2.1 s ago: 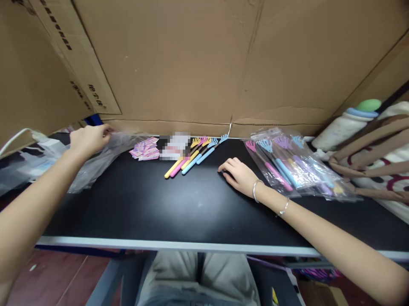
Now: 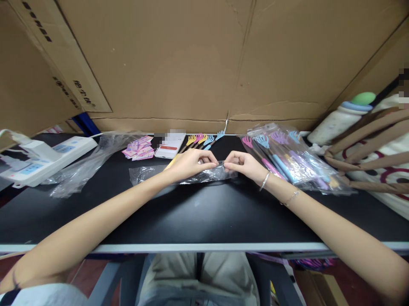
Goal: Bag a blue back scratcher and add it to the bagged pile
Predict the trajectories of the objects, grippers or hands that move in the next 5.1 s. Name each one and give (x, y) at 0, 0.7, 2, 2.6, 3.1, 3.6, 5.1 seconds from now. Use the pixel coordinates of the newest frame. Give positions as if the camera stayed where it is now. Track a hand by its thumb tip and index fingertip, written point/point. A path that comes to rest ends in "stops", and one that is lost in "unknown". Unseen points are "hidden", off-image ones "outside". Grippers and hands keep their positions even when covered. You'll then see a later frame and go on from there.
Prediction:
clear plastic bag: (184, 177) (204, 163) (218, 154) (203, 123) (196, 150) (189, 170) (174, 166)
left hand: (216, 164)/(215, 166) (191, 164)/(191, 165) (183, 164)/(182, 164) (194, 158)/(190, 155) (212, 184)/(210, 177) (206, 208)/(215, 210) (209, 171)/(211, 155)
right hand: (222, 165)/(226, 165) (242, 147)/(245, 148) (255, 139)/(258, 137) (242, 141)/(241, 140) (214, 170)/(214, 167) (220, 167)/(215, 169) (223, 152)/(225, 149)

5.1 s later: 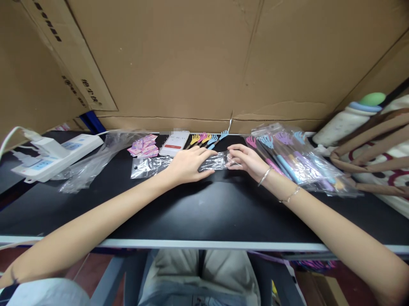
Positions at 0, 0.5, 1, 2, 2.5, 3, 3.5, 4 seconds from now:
blue back scratcher: (214, 144) (214, 144) (214, 144) (214, 144) (214, 144) (213, 143) (221, 153) (238, 152)
left hand: (214, 170)/(215, 154) (209, 170)/(210, 155) (208, 172)/(209, 157) (207, 169)/(209, 156) (208, 171)/(210, 161) (208, 172)/(212, 162) (208, 173)/(211, 161) (208, 171)/(210, 157)
right hand: (227, 151)/(229, 149) (225, 152)/(222, 153) (222, 157)/(217, 152) (223, 154)/(217, 154) (229, 147)/(225, 151) (210, 152)/(203, 151) (217, 155)/(220, 158) (240, 156)/(239, 153)

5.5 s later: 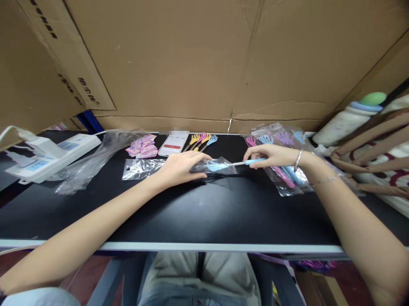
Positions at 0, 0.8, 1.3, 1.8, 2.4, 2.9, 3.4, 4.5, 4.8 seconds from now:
clear plastic bag: (178, 168) (173, 173) (169, 170) (168, 169) (173, 171) (173, 171) (173, 173) (195, 169) (195, 171)
blue back scratcher: (236, 164) (212, 170) (211, 171) (216, 169) (204, 170) (200, 171) (199, 172) (203, 170) (199, 171)
left hand: (206, 175)/(209, 160) (207, 176)/(212, 162) (203, 175)/(212, 163) (203, 173)/(210, 162) (203, 173)/(210, 163) (204, 173)/(209, 163) (205, 178)/(209, 160) (196, 174)/(205, 161) (199, 175)/(207, 162)
right hand: (249, 167)/(245, 164) (228, 174)/(224, 168) (227, 175)/(223, 168) (237, 174)/(237, 171) (220, 174)/(221, 172) (223, 176)/(223, 170) (232, 174)/(226, 171) (242, 168)/(244, 161) (235, 167)/(239, 161)

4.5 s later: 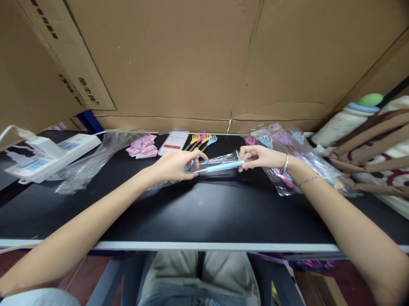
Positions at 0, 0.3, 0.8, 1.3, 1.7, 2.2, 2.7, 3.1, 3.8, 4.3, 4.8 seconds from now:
clear plastic bag: (195, 169) (195, 171) (195, 170) (196, 171) (196, 170) (190, 158) (206, 137) (215, 155) (212, 159) stops
blue back scratcher: (203, 170) (199, 171) (197, 171) (196, 171) (197, 170) (194, 157) (208, 136) (215, 152) (212, 157) stops
left hand: (196, 174)/(205, 161) (199, 174)/(207, 162) (200, 176)/(208, 163) (200, 176)/(209, 163) (205, 173)/(209, 165) (204, 161)/(205, 152) (211, 137)/(213, 135) (212, 150)/(217, 149) (208, 181)/(206, 174) (215, 190)/(208, 181) (210, 182)/(206, 182)
right hand: (242, 168)/(244, 161) (235, 167)/(239, 161) (236, 164)/(236, 163) (233, 165)/(229, 163) (232, 163)/(231, 162) (233, 155)/(224, 149) (231, 155)/(226, 146) (222, 167)/(215, 166) (220, 177)/(217, 176) (224, 181)/(220, 179) (222, 186)/(220, 185)

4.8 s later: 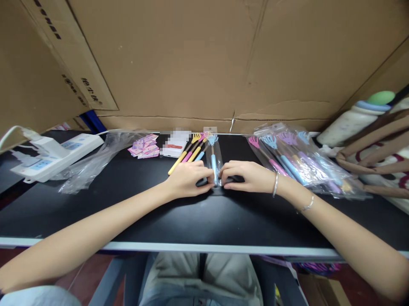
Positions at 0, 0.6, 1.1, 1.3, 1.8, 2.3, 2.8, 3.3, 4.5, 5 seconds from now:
left hand: (212, 183)/(208, 183) (213, 180)/(210, 179) (211, 178)/(213, 175) (210, 179)/(211, 175) (212, 181)/(209, 176) (213, 180)/(208, 178) (214, 183)/(209, 177) (213, 182)/(215, 174) stops
right hand: (225, 187)/(222, 186) (218, 176)/(222, 173) (219, 175)/(220, 171) (220, 175)/(220, 173) (222, 177)/(222, 174) (226, 175)/(224, 173) (222, 177)/(225, 173) (225, 176)/(225, 175) (225, 182)/(226, 178) (222, 181)/(225, 178)

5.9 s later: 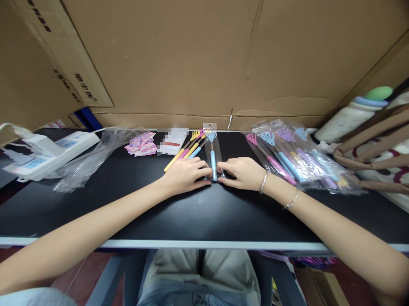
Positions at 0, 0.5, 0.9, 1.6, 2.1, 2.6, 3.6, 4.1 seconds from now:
clear plastic bag: (212, 153) (212, 153) (212, 152) (213, 149) (219, 148) (219, 142) (223, 121) (220, 136)
blue back scratcher: (213, 155) (213, 154) (212, 154) (213, 150) (219, 149) (219, 143) (220, 135) (218, 143)
left hand: (211, 181)/(208, 176) (212, 178)/(210, 178) (212, 174)/(206, 177) (212, 166)/(211, 167) (215, 174)/(226, 169) (212, 164)/(211, 155) (211, 167)/(207, 169) (212, 170)/(207, 173)
right hand: (219, 179)/(220, 174) (219, 178)/(220, 174) (219, 178)/(222, 173) (214, 163)/(214, 177) (215, 155)/(218, 180) (215, 158)/(217, 174) (208, 171)/(215, 172) (210, 173)/(223, 177)

